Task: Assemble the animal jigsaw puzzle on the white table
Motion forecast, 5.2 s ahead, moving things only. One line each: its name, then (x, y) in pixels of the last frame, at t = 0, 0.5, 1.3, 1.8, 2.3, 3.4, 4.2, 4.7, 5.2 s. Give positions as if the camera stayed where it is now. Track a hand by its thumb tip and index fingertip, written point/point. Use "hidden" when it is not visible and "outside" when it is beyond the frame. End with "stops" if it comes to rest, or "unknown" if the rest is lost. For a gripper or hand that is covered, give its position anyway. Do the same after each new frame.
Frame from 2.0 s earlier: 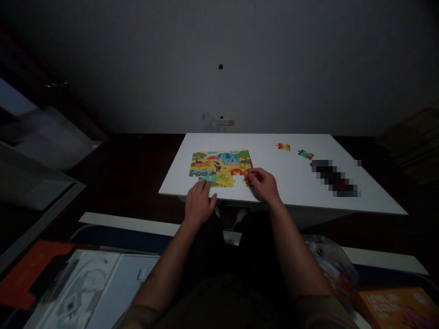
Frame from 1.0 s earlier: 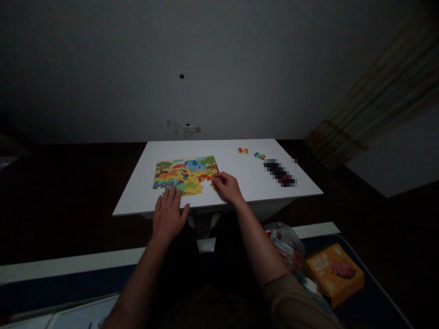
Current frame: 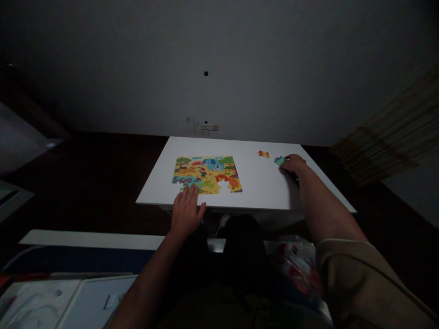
teal and green puzzle piece: (281, 161) (214, 195) (175, 189) hidden hidden hidden hidden hidden hidden
orange and yellow puzzle piece: (263, 154) (263, 154) (261, 155) (262, 158) (260, 165) hidden hidden hidden hidden
left hand: (203, 203)/(203, 188) (207, 210)/(204, 197) (176, 189)/(174, 184) (181, 196)/(182, 186) (184, 200)/(183, 187) stops
right hand: (281, 162)/(283, 160) (221, 193)/(223, 192) (264, 161)/(268, 153) (263, 160)/(266, 158) (262, 168)/(260, 162) unknown

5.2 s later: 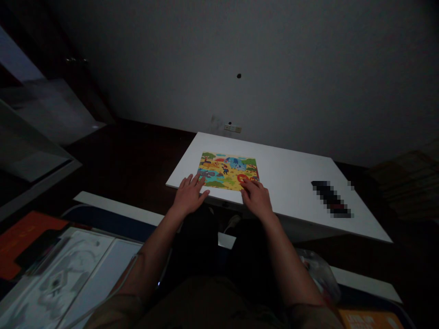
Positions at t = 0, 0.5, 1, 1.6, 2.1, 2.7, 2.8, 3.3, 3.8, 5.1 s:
animal jigsaw puzzle: (228, 171) (228, 171) (228, 171) (228, 171) (228, 171) (253, 181) (253, 182) (257, 179) (256, 178) (269, 181)
clear plastic bag: hidden hidden hidden outside outside (244, 159) (231, 154) (211, 161) (217, 158) (217, 158)
right hand: (244, 191)/(240, 185) (243, 192)/(239, 183) (365, 214)/(358, 206) outside/(322, 311) outside (259, 154)/(251, 153) (239, 150)/(234, 150) (235, 168)/(228, 158) (232, 204)/(230, 189) (274, 211)/(267, 203)

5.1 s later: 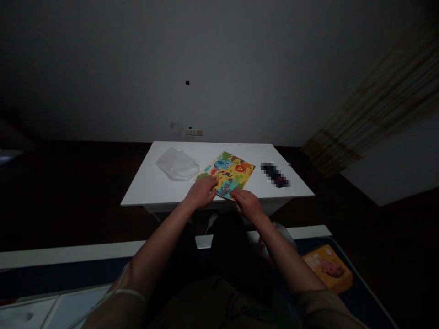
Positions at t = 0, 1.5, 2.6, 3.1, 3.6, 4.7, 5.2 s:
bunch of green-backed puzzle pieces: hidden (219, 187) (222, 191) (221, 192) (218, 189) (229, 187) (231, 186)
left hand: (215, 189)/(221, 185) (216, 189)/(217, 186) (218, 198)/(219, 197) (220, 200)/(220, 196) (216, 196)/(213, 186) (206, 188)/(210, 182) unknown
right hand: (235, 200)/(228, 194) (223, 191)/(220, 186) (230, 195)/(226, 188) (228, 196)/(223, 189) (224, 194)/(221, 188) (233, 191)/(234, 190) unknown

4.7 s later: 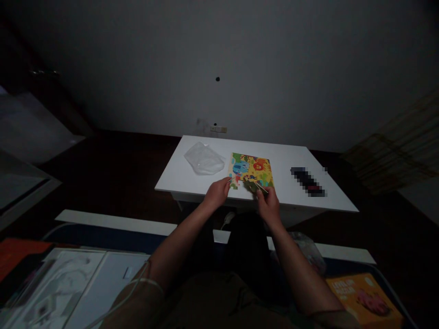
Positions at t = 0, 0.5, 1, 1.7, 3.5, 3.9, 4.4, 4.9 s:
bunch of green-backed puzzle pieces: (254, 186) (256, 185) (259, 184) (254, 178) (205, 159) (199, 156) stops

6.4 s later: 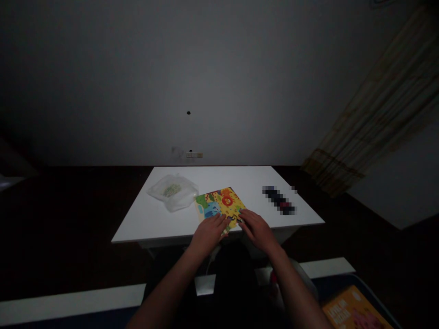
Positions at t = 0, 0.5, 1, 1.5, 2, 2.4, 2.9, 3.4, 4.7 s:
bunch of colorful puzzle pieces: (240, 220) (241, 224) (254, 215) (243, 224) (247, 220) (245, 230) (251, 214) (214, 209) (175, 193)
left hand: (226, 235)/(233, 222) (226, 220)/(230, 212) (238, 232)/(242, 220) (234, 220)/(235, 215) (213, 217)/(214, 209) (210, 228)/(215, 219) (210, 226)/(214, 217) (203, 209)/(205, 201) (172, 205)/(179, 196)
right hand: (243, 225)/(237, 217) (244, 232)/(238, 223) (261, 218)/(256, 210) (247, 230)/(241, 217) (251, 224)/(242, 215) (250, 235)/(240, 224) (254, 215)/(251, 209) (218, 205)/(217, 205) (184, 200)/(183, 196)

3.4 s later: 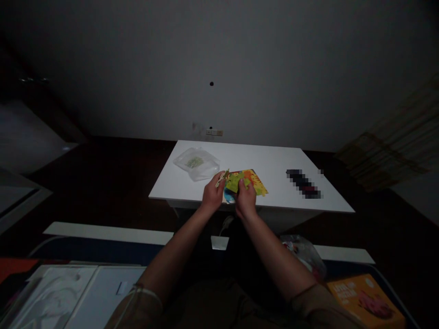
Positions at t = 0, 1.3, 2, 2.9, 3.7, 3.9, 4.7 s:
bunch of colorful puzzle pieces: (235, 182) (198, 164) (196, 160) stops
left hand: (224, 180)/(227, 173) (195, 174)/(202, 167) (229, 201)/(233, 197) (232, 198)/(236, 193) (226, 205)/(235, 199) (225, 203)/(234, 199) (229, 193)/(233, 185)
right hand: (240, 179)/(237, 179) (206, 171)/(205, 167) (244, 206)/(237, 198) (251, 197)/(244, 187) (242, 206)/(237, 194) (247, 205)/(239, 196) (246, 196)/(243, 189)

